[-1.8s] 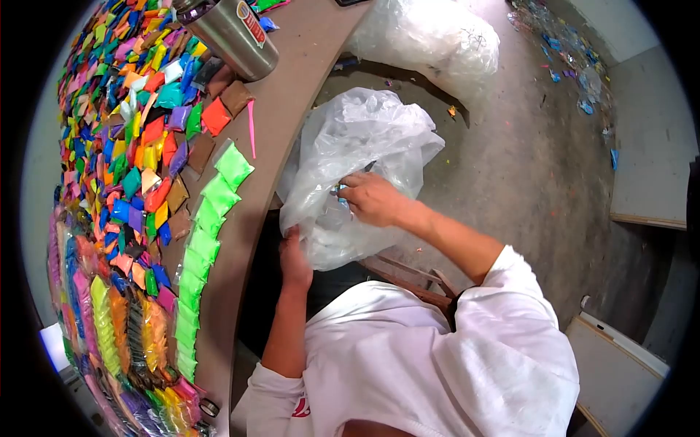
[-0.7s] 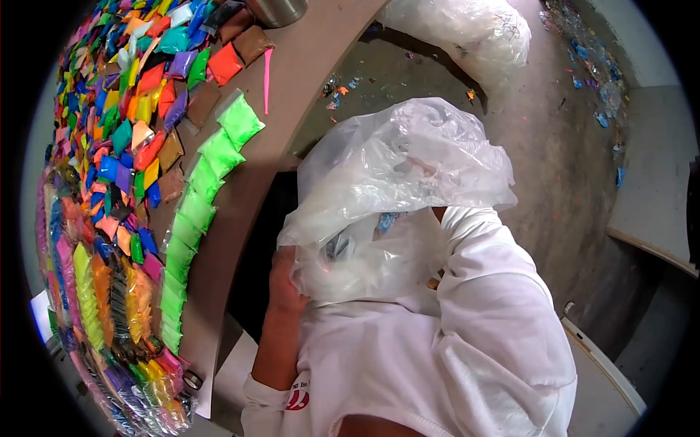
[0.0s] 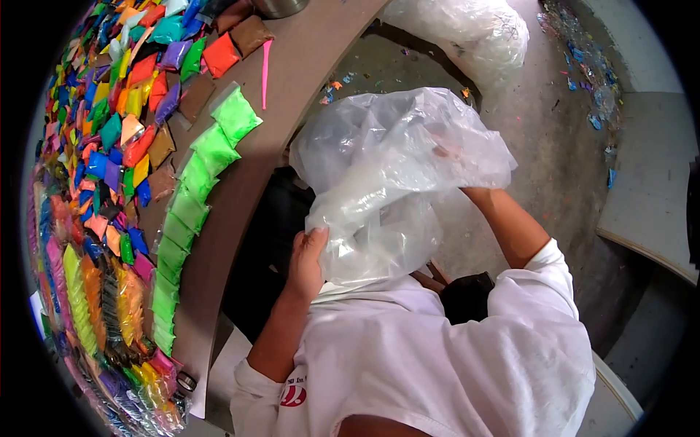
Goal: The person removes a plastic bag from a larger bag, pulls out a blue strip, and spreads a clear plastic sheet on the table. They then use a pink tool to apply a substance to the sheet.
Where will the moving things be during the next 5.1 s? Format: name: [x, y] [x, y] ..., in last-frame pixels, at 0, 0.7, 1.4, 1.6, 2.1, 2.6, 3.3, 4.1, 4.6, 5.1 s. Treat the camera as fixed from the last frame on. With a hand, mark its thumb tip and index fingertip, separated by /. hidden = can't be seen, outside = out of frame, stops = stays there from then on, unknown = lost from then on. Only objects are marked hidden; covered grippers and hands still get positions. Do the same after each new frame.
large translucent white plastic bag: [388, 180] [383, 172] [384, 164] [392, 163] [400, 148] [413, 151] hidden [611, 202] stops
clear plastic bag with blue header strip: [409, 189] [453, 142] [454, 97] [361, 126] [317, 166] [317, 160] [335, 156] [351, 180] [388, 157] [375, 179]
left hand: [318, 224]/[337, 221] [334, 170]/[346, 175] [336, 178]/[352, 184] [339, 181]/[361, 187] [329, 189]/[348, 188] [331, 192]/[345, 200] [345, 178]/[358, 194] [374, 236]/[371, 246] [351, 203]/[359, 219] [343, 212]/[349, 228]
right hand: [430, 155]/[421, 136] [509, 140]/[497, 135] [519, 119]/[494, 110] [416, 158]/[393, 157] [344, 204]/[358, 200] [360, 242]/[370, 208] unknown

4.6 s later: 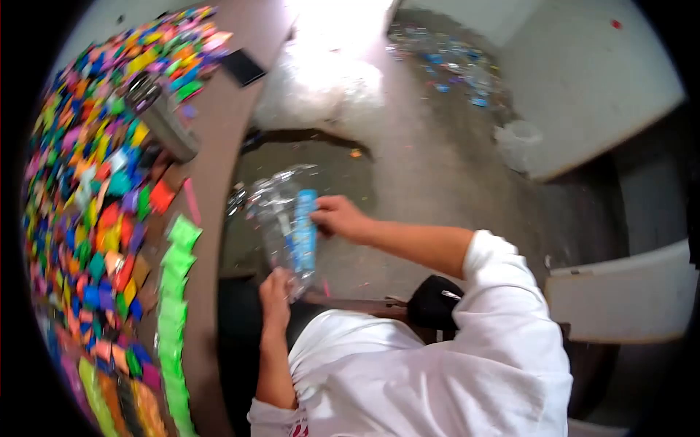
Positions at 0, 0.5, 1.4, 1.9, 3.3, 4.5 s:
clear plastic bag with blue header strip: [287, 224] [284, 241] [280, 229] [272, 265] [280, 238] [314, 269]
left hand: [279, 267]/[292, 277] [277, 275]/[290, 288] [272, 279]/[289, 285] [265, 277]/[286, 276] [265, 276]/[281, 282] [259, 276]/[276, 269]
right hand: [308, 215]/[309, 222] [295, 195]/[299, 207] [281, 196]/[287, 209] [263, 249]/[274, 252] [302, 211]/[301, 215] [287, 226]/[300, 244]

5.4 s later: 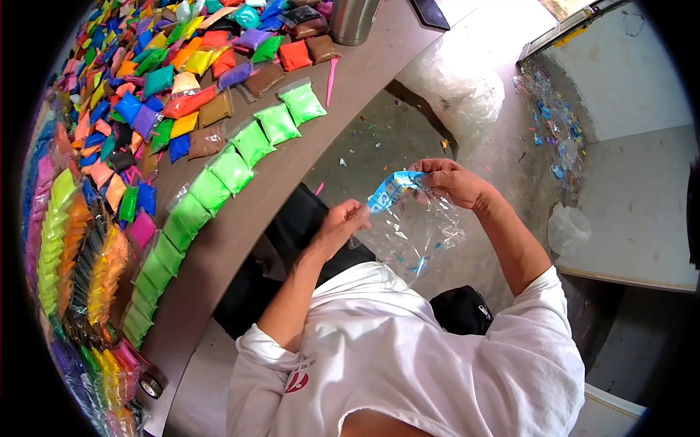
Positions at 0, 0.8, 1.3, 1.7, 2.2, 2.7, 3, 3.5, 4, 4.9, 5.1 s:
left hand: [367, 207]/[369, 218] [355, 202]/[362, 214] [351, 199]/[361, 212] [351, 200]/[361, 214] [355, 202]/[362, 216] [353, 198]/[358, 212] [353, 197]/[359, 206] [363, 206]/[363, 211] [371, 213]/[367, 213] [370, 216]/[368, 224] [369, 213]/[365, 221]
right hand: [423, 180]/[408, 175] [425, 174]/[427, 180] [434, 163]/[427, 161] [436, 159]/[427, 166] [437, 157]/[432, 165] [442, 155]/[438, 161] [444, 160]/[443, 162] [432, 174]/[433, 168] [448, 164]/[443, 162] [428, 179]/[425, 174] [430, 180]/[428, 170]

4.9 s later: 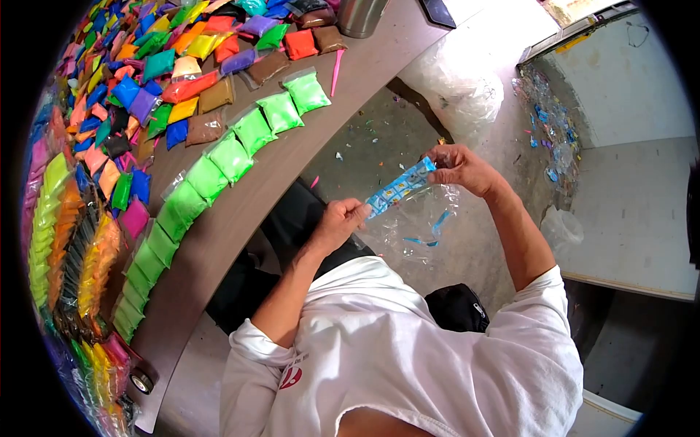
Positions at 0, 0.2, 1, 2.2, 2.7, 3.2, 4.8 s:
clear plastic bag with blue header strip: [413, 213] [407, 208] [407, 181] [401, 152] [382, 161] [377, 175] [353, 178]
left hand: [370, 210]/[367, 219] [368, 207]/[364, 215] [368, 208]/[357, 211] [342, 166]/[367, 192] [359, 174]/[370, 189] [351, 179]/[364, 195] [338, 182]/[338, 178]
right hand: [431, 175]/[427, 170] [431, 176]/[430, 166] [440, 155]/[451, 153] [462, 145]/[459, 141] [438, 164]/[434, 160] [443, 149]/[418, 186] [330, 199]/[335, 209]

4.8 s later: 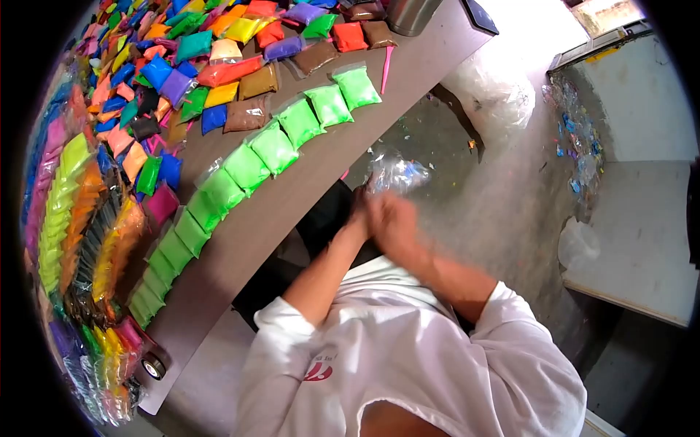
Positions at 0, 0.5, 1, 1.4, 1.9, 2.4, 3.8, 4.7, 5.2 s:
clear plastic bag with blue header strip: [394, 177] [392, 170] [409, 163] [406, 162] [407, 164] [393, 176] [473, 168] [348, 219] [317, 229]
left hand: [377, 179]/[376, 175] [394, 199]/[387, 198] [380, 171]/[387, 189] [384, 180]/[388, 185] [378, 171]/[386, 186] [377, 175]/[386, 187] [428, 218]/[416, 221] [306, 292]/[308, 289] [281, 301]/[285, 300]
right hand: [373, 197]/[375, 208] [373, 188]/[379, 202] [445, 145]/[439, 147] [386, 184]/[393, 191] [434, 153]/[429, 149] [376, 197]/[387, 197] [538, 159]/[518, 142] [315, 115]/[303, 79] [263, 164]/[245, 138]

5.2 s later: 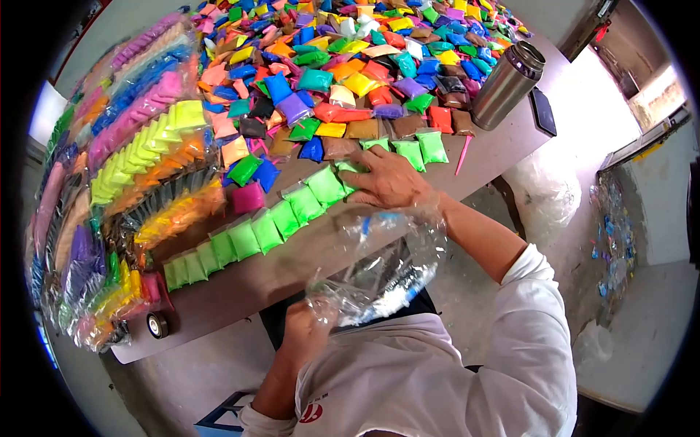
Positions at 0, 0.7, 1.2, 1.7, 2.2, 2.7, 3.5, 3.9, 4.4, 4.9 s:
clear plastic bag with blue header strip: [383, 264] [367, 225] [373, 220] [384, 216] stops
pink plastic tool: [463, 154] [463, 154] [463, 154] [463, 154] [471, 168] [505, 175] [389, 250] [371, 280] [388, 263] [366, 281]
left hand: [332, 312]/[334, 313] [312, 251]/[325, 279] [325, 246]/[328, 269] [330, 253]/[321, 263] [329, 248]/[322, 259] [326, 250]/[323, 257] [335, 243]/[326, 261] stops
right hand: [355, 201]/[347, 176] [427, 189]/[423, 191] [430, 185]/[433, 182] [483, 161]/[484, 154] [476, 178]/[471, 153] [496, 178]/[494, 173] [379, 248]/[377, 239] [361, 271]/[357, 261] [368, 251]/[372, 246] [350, 271]/[355, 266]

